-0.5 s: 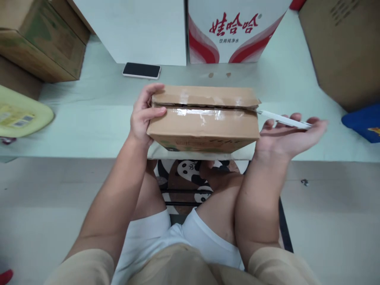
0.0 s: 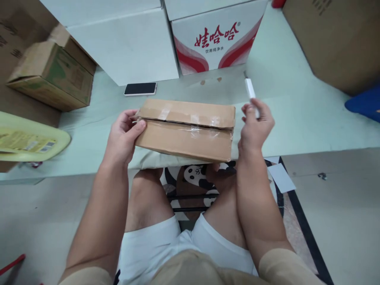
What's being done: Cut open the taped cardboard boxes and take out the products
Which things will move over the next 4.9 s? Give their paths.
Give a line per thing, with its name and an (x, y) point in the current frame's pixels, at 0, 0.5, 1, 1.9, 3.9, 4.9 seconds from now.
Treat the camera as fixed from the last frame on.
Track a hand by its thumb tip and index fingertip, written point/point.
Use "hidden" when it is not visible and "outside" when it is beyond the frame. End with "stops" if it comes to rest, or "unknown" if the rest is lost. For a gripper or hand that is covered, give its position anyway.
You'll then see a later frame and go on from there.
brown taped cardboard box: (187, 131) (184, 134) (172, 140) (167, 127) (143, 83) (143, 83)
white utility knife: (251, 91) (227, 121) stops
white Super Meal product box: hidden hidden (170, 150) (170, 150) (128, 114) (229, 55)
left hand: (147, 121)/(141, 114) (136, 135)/(128, 129) (95, 162)/(124, 176) (135, 152)/(132, 138) (84, 133)/(115, 125) (195, 99)/(187, 78)
right hand: (252, 103)/(251, 102) (241, 110)/(237, 119) (216, 124)/(214, 131) (212, 119)/(199, 129) (185, 134)/(201, 97) (238, 106)/(255, 83)

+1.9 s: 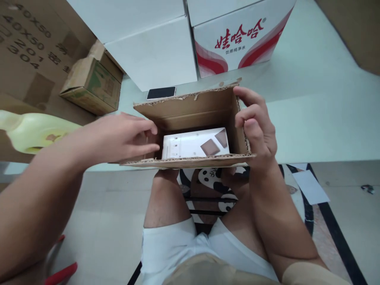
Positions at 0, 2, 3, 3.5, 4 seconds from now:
brown taped cardboard box: (190, 128) (168, 87) stops
white Super Meal product box: (196, 146) (159, 116) (255, 52) (247, 64) (271, 37)
left hand: (162, 153)/(158, 139) (126, 135)/(148, 127) (221, 100)/(212, 80) (228, 113)/(221, 93) (221, 139)/(207, 147)
right hand: (248, 121)/(229, 132) (207, 135)/(226, 98) (269, 106)/(287, 80) (275, 100)/(280, 88) (309, 105)/(349, 95)

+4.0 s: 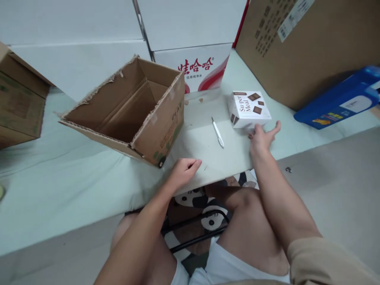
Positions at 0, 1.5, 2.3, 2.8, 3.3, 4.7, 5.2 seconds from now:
brown taped cardboard box: (131, 112) (158, 124) (201, 104) (292, 114) (272, 99) (261, 77) (250, 66)
left hand: (201, 161)/(188, 171) (170, 180)/(176, 183) (138, 173)/(141, 186) (158, 160)/(149, 173) (166, 154)/(157, 166) (171, 153)/(163, 164) (174, 153)/(166, 163)
right hand: (255, 123)/(274, 116) (129, 79)/(132, 66) (210, 114)/(214, 109) (350, 115)/(355, 98) (309, 91)/(313, 74) (264, 87)/(289, 87) unknown

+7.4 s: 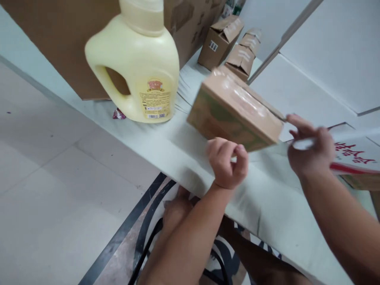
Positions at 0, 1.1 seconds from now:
white utility knife: (332, 139) outside
green-printed coconut cardboard box: (236, 111) (268, 175)
right hand: (317, 128)/(287, 120) (377, 250)/(364, 238)

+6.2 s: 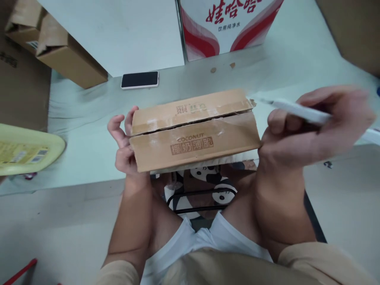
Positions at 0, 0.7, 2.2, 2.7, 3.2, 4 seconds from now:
green-printed coconut cardboard box: (193, 132) (194, 135) (212, 124) (240, 141) (259, 137) hidden
light blue product box: hidden hidden (208, 136) (198, 128) (197, 124) (196, 115)
left hand: (138, 149)/(120, 120) (137, 134)/(125, 138) (140, 129)/(134, 126) (166, 130)/(150, 122) unknown

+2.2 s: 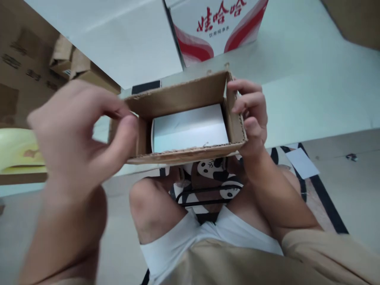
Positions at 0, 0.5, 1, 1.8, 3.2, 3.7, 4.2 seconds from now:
green-printed coconut cardboard box: (181, 119) (196, 128) (214, 125) (199, 134) (94, 134) stops
light blue product box: (189, 130) (192, 126) (189, 123) (183, 115) hidden (200, 120) (189, 55)
left hand: (135, 127)/(133, 125) (166, 130)/(153, 125) unknown
right hand: (249, 121)/(226, 116) (240, 116)/(217, 112) (229, 118)/(213, 111) (235, 128)/(227, 105) (213, 113)/(198, 114) (243, 103)/(211, 120) (222, 104)/(224, 84)

